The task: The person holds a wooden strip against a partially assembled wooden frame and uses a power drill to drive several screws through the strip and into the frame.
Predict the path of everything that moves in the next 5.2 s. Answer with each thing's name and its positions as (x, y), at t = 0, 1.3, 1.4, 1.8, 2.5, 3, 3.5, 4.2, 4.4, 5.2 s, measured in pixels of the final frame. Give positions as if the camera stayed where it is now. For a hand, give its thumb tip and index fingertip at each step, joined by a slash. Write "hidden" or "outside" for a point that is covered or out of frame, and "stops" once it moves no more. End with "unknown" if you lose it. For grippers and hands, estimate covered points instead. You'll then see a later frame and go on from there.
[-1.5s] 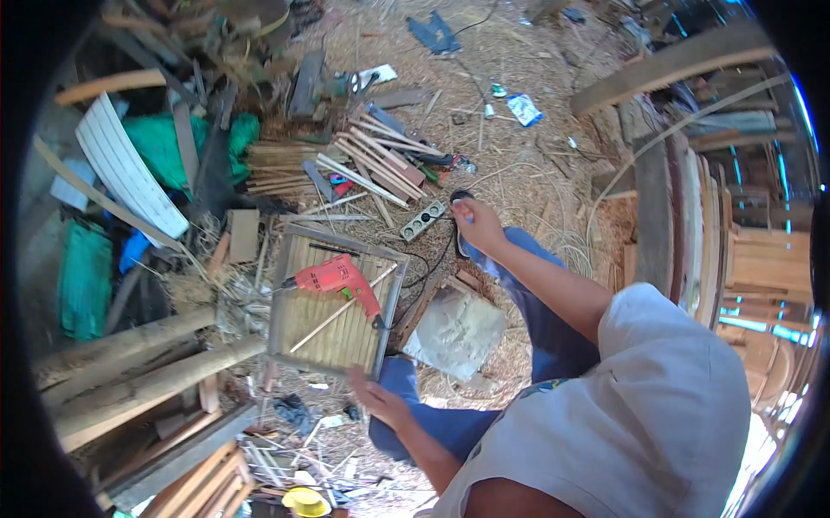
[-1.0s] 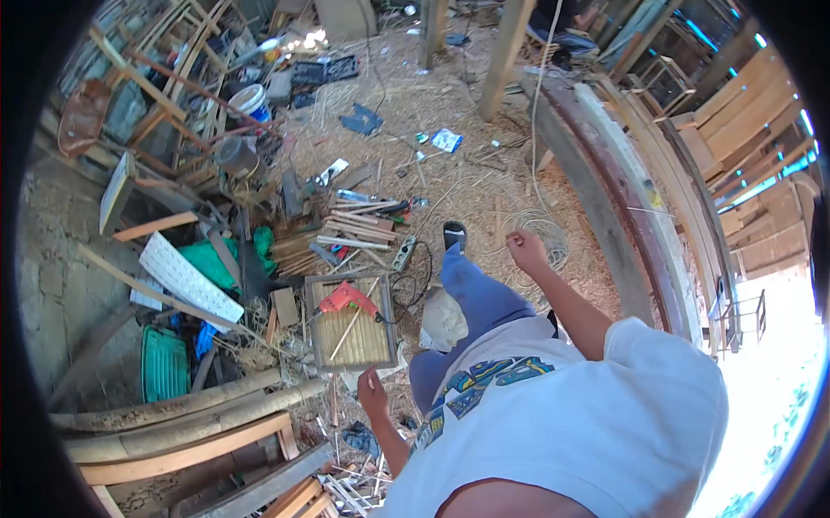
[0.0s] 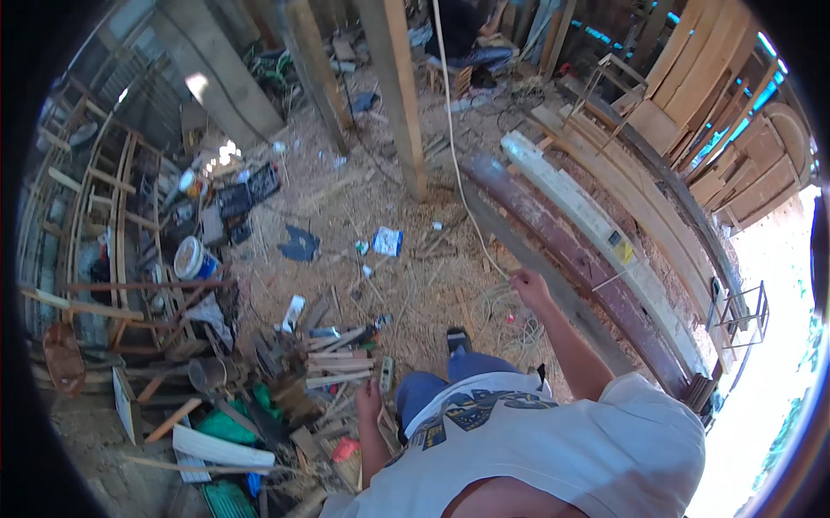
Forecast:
left hand: (370, 376)/(371, 375) (303, 180)/(305, 179) (321, 140)/(320, 137) (383, 11)/outside outside outside outside outside outside (362, 68)/(350, 68)
right hand: (508, 275)/(507, 271) outside outside outside outside outside outside outside outside outside

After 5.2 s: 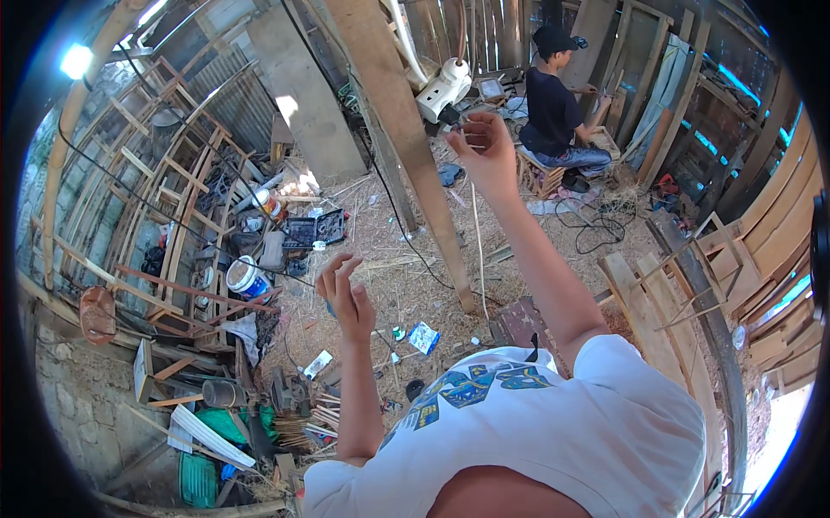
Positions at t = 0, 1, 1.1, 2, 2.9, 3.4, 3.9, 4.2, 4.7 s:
left hand: (357, 280)/(358, 255) (386, 465)/(386, 466) (392, 475)/(392, 476) outside outside outside (297, 517)/(296, 514) outside (306, 506)/(306, 505)
right hand: (447, 132)/(466, 116) (385, 390)/(383, 386) (386, 395)/(384, 392) (334, 490)/(336, 488) (306, 491)/(312, 491) (330, 496)/(334, 484) (317, 497)/(313, 489) stops

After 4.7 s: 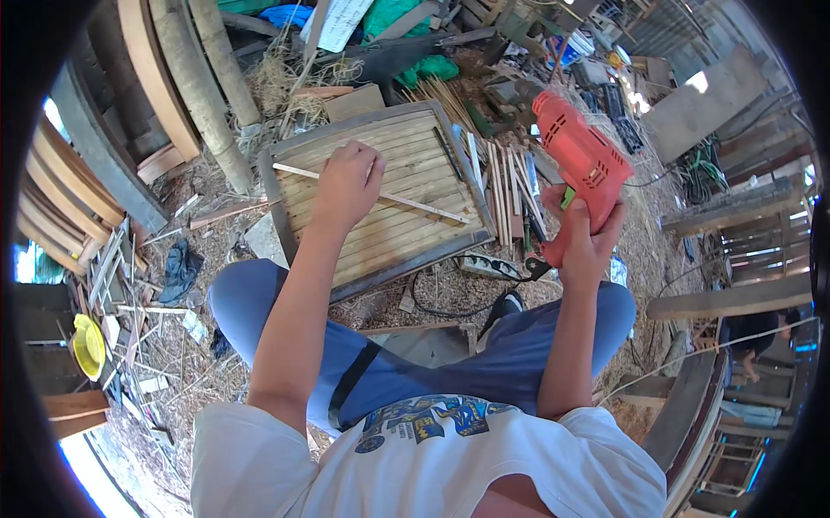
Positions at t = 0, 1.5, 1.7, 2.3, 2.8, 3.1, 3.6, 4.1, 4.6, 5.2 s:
red power drill: (584, 155) (619, 238) (586, 232) (555, 216) (566, 223) (562, 228) (564, 236) (572, 238) (566, 223) (557, 219)
thin wooden strip: (376, 194) (388, 212) (388, 215) (384, 225) (392, 239) (378, 238) (384, 233) (384, 243) (386, 251) (391, 259)
left hand: (380, 160)/(374, 158) (429, 215)/(426, 208) (430, 218)/(428, 211) (424, 222)/(422, 216) (425, 233)/(424, 227) (410, 235)/(409, 228) (421, 233)/(423, 223) (452, 231)/(451, 225) (455, 233)/(452, 229) (458, 236)/(454, 231)
right hand: (575, 195)/(593, 183) (587, 274)/(592, 257) (567, 277)/(567, 268) (550, 270)/(546, 253) (557, 270)/(553, 253) (556, 269)/(553, 261) (563, 285)/(561, 277) (579, 288)/(574, 277) (592, 268)/(585, 239) (588, 260)/(584, 206)

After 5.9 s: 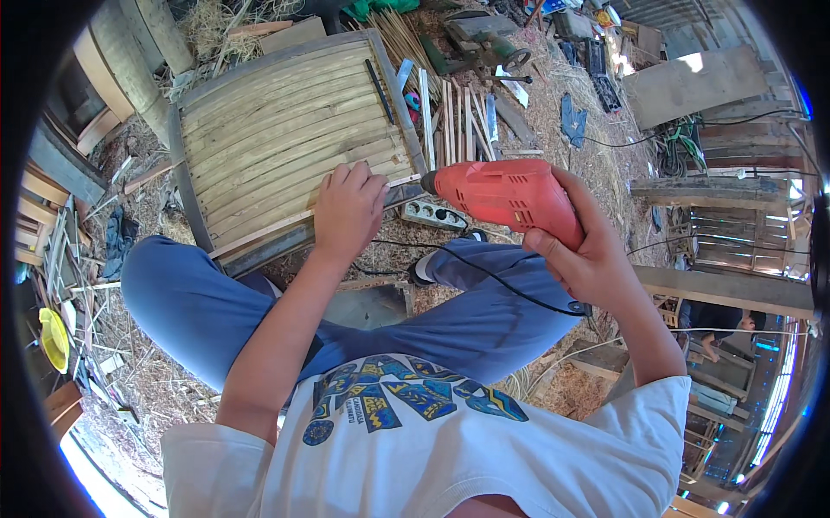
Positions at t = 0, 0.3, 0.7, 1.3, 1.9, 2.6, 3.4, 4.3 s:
red power drill: (506, 194) (506, 186) (501, 185) (501, 191) (501, 189) (510, 173) (501, 174) (510, 186)
right hand: (528, 233)/(541, 167) (527, 227)/(539, 165) (525, 222)/(537, 163) (526, 230)/(536, 173) (530, 230)/(539, 159) (537, 211)/(547, 140) (538, 211)/(533, 139) (556, 227)/(533, 157)

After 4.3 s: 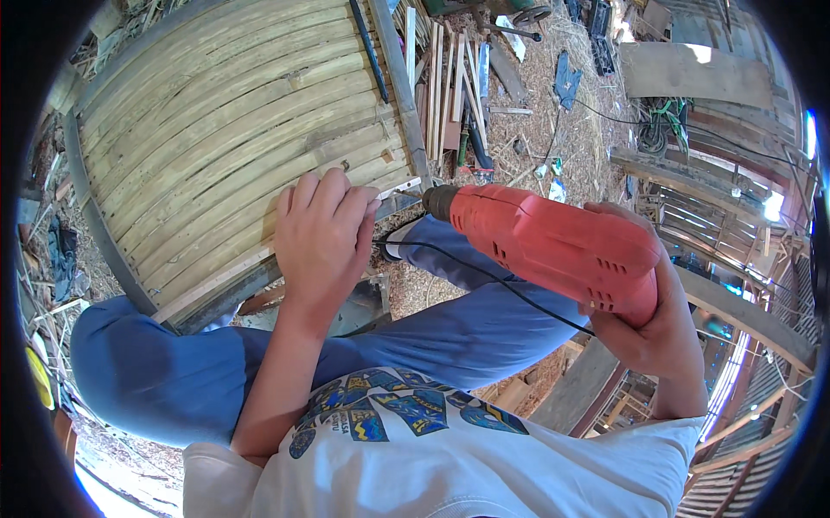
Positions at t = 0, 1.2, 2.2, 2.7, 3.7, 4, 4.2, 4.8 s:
right hand: (600, 312)/(592, 213) (611, 299)/(597, 197) (596, 301)/(613, 200) (595, 299)/(610, 200) (591, 308)/(605, 209) (595, 309)/(604, 212) (592, 304)/(616, 205) (597, 299)/(606, 198)

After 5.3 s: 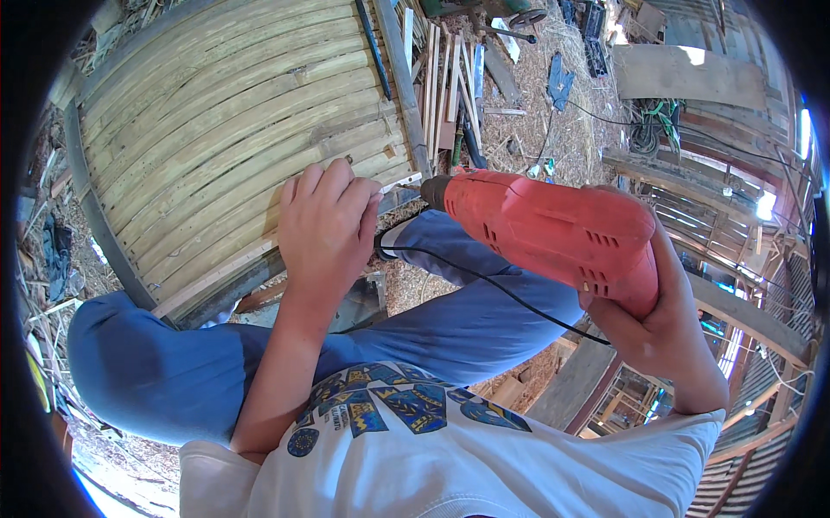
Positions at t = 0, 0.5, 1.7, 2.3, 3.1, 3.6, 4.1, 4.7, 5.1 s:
red power drill: (551, 229) (548, 227) (550, 217) (566, 219) (552, 223) (552, 211) (559, 210) (549, 217) (549, 214)
right hand: (589, 291)/(595, 193) (599, 289)/(596, 178) (590, 284)/(601, 171) (601, 287)/(622, 198) (591, 291)/(610, 196) (599, 279)/(609, 172) (604, 280)/(615, 175) (594, 284)/(603, 178) (596, 283)/(607, 164)

